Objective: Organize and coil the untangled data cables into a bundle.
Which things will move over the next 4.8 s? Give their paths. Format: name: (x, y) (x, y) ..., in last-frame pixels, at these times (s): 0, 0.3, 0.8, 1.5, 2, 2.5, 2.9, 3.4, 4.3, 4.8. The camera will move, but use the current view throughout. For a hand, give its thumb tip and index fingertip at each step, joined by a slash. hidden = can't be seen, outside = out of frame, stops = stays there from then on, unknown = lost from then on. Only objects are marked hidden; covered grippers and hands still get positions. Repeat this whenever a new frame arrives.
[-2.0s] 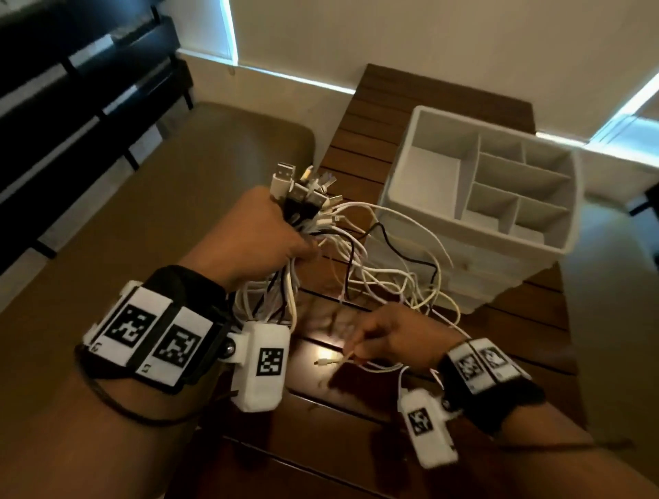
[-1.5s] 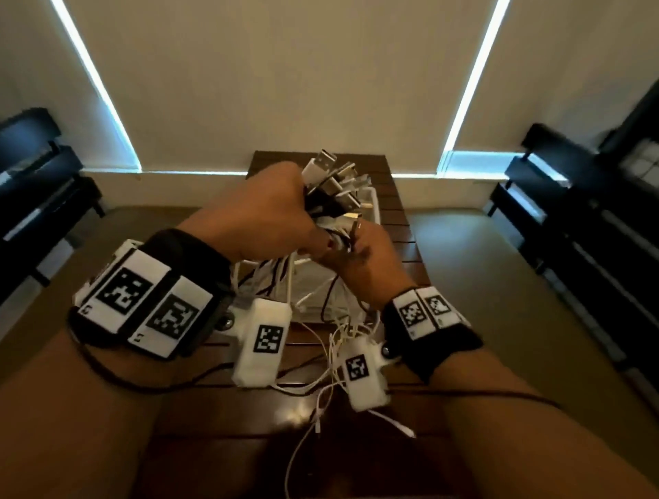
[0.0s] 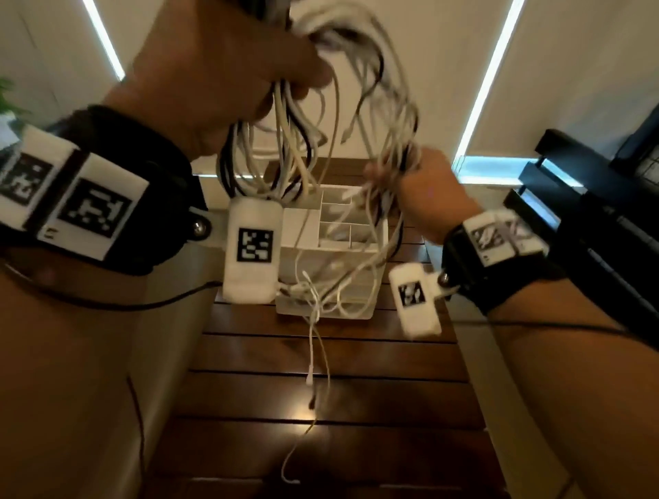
bundle of white and black data cables: (314, 129) (324, 255) (316, 270) (313, 277) (335, 294) (310, 293) (344, 281) (346, 280) (352, 279) (348, 307)
right hand: (368, 168)/(372, 176) (341, 343)/(356, 330) (305, 432)/(274, 403) (328, 400)/(319, 383) (329, 310)/(331, 234) (342, 285)/(359, 198) (318, 191)/(304, 171) (314, 216)/(301, 143) (317, 251)/(310, 166) (311, 258)/(299, 196)

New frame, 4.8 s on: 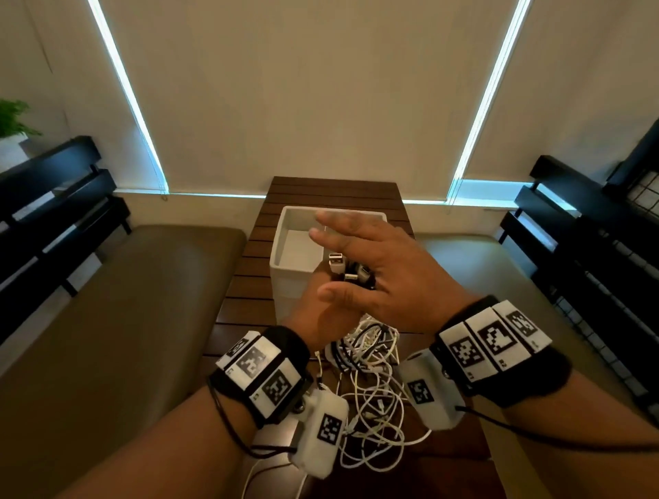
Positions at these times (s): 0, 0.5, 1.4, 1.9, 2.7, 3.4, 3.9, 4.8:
bundle of white and black data cables: (355, 334) (360, 340) (360, 340) (362, 356) (367, 351) (332, 291) (337, 294) (334, 311)
left hand: (372, 295)/(379, 276) (380, 300)/(385, 295) (384, 299)/(384, 286) (381, 316)/(388, 297) (386, 327)/(369, 291) (314, 205)/(307, 242) (330, 210)/(316, 254) (334, 227)/(309, 260)
right hand: (322, 289)/(310, 226) (338, 323)/(335, 221) (344, 320)/(359, 205) (334, 337)/(340, 240) (347, 336)/(368, 223) (323, 309)/(336, 315) (328, 321)/(332, 319) (343, 340)/(363, 333)

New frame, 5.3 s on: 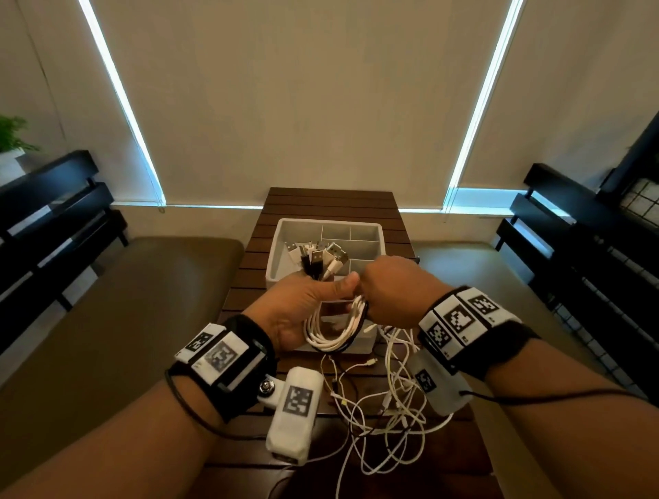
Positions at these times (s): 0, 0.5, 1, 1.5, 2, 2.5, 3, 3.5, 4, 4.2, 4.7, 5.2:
bundle of white and black data cables: (338, 319) (343, 320) (343, 326) (340, 317) (357, 309) (358, 320) (356, 308) (341, 311) (344, 325) (342, 322) (350, 319) (347, 313)
left hand: (357, 284)/(357, 287) (363, 341)/(364, 316) (359, 334)/(365, 324) (350, 298)/(351, 299) (376, 298)/(378, 296) (380, 310)/(383, 314) (389, 309)/(389, 309) (359, 311)/(359, 309) (351, 336)/(342, 333) (349, 324)/(349, 318) (354, 293)/(354, 302) (357, 276)/(357, 288)
right hand: (355, 299)/(368, 304) (351, 311)/(356, 296) (351, 297)/(355, 289) (348, 316)/(355, 281) (333, 365)/(324, 352) (332, 379)/(325, 375) (331, 361)/(323, 359) (335, 361)/(342, 352) (351, 325)/(339, 235) (349, 308)/(344, 296) (363, 289)/(360, 301) (356, 281)/(347, 279)

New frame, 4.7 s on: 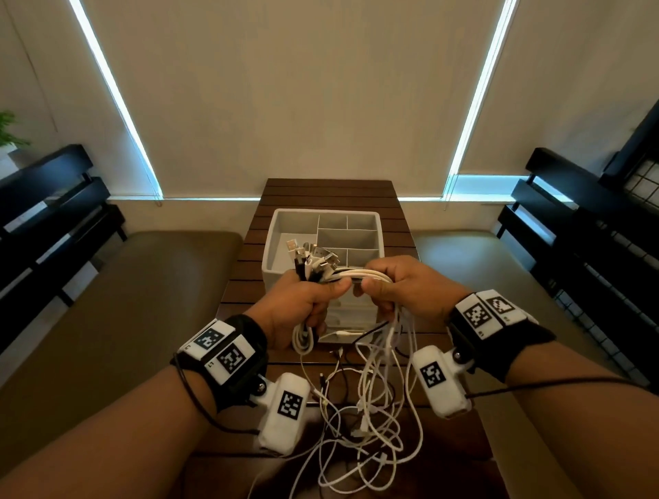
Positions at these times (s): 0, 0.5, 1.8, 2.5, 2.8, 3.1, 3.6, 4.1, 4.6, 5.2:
bundle of white and black data cables: (345, 309) (342, 303) (343, 309) (347, 315) (350, 317) (346, 321) (338, 316) (340, 314) (333, 309) (332, 311)
left hand: (348, 283)/(349, 291) (352, 265)/(352, 277) (352, 264)/(344, 287) (389, 317)/(385, 287) (387, 314)/(382, 297) (373, 318)/(377, 293) (362, 319)/(370, 298) (368, 312)/(371, 294) (358, 290)/(364, 292) (359, 293)/(340, 303)
right hand: (358, 278)/(355, 291) (350, 270)/(342, 268) (361, 274)/(376, 302) (375, 254)/(348, 271) (376, 251)/(343, 275) (354, 274)/(338, 292) (357, 279)/(354, 279) (350, 276)/(356, 274) (334, 318)/(328, 306) (330, 329)/(328, 318)

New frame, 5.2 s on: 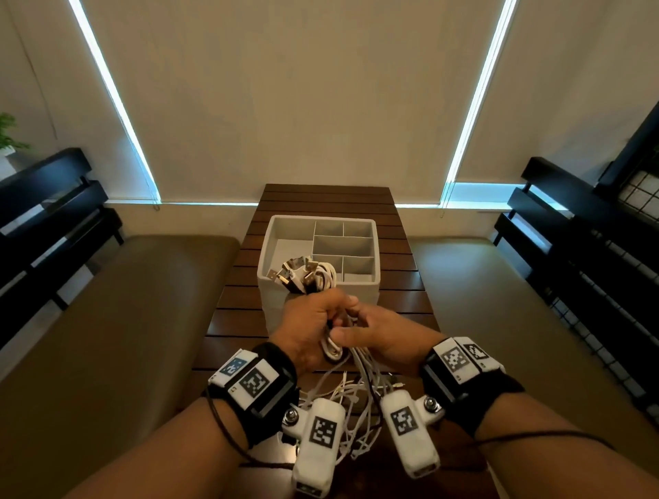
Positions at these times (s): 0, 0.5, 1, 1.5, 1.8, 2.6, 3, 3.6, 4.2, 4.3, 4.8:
bundle of white and black data cables: (325, 319) (327, 319) (330, 320) (330, 327) (325, 320) (324, 315) (331, 316) (332, 307) (325, 300) stops
left hand: (353, 301)/(334, 312) (355, 292)/(364, 297) (363, 308)/(366, 304) (361, 300)/(356, 295) (349, 299)/(347, 290) (361, 302)/(360, 295) (352, 283)/(364, 294) (365, 291)/(368, 296) (342, 268)/(353, 293) (333, 267)/(340, 279) (342, 267)/(336, 281)
right hand: (323, 337)/(322, 326) (311, 360)/(300, 342) (325, 359)/(315, 349) (332, 349)/(322, 341) (325, 347)/(314, 332) (326, 334)/(319, 313) (331, 367)/(329, 356) (330, 330)/(321, 329) (324, 326)/(330, 321) (329, 347)/(331, 333) (350, 344)/(363, 341)

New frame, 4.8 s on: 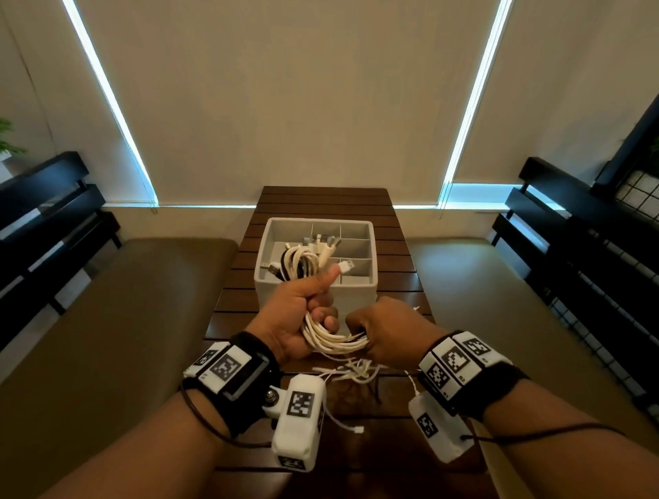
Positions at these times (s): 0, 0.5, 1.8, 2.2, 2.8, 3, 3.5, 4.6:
bundle of white and black data cables: (317, 303) (340, 325) (332, 315) (341, 311) (340, 311) (337, 305) (340, 309) (338, 310)
left hand: (338, 270)/(332, 283) (370, 348)/(369, 335) (352, 332)/(348, 329) (360, 318)/(365, 315) (363, 300)/(376, 302) (365, 293)/(370, 294) (364, 304)/(370, 308) (362, 306)/(371, 315)
right hand: (347, 346)/(360, 343) (358, 311)/(361, 312) (351, 318)/(367, 311) (323, 366)/(312, 348) (329, 364)/(321, 336) (332, 359)/(322, 321) (328, 362)/(316, 328) (318, 360)/(314, 334)

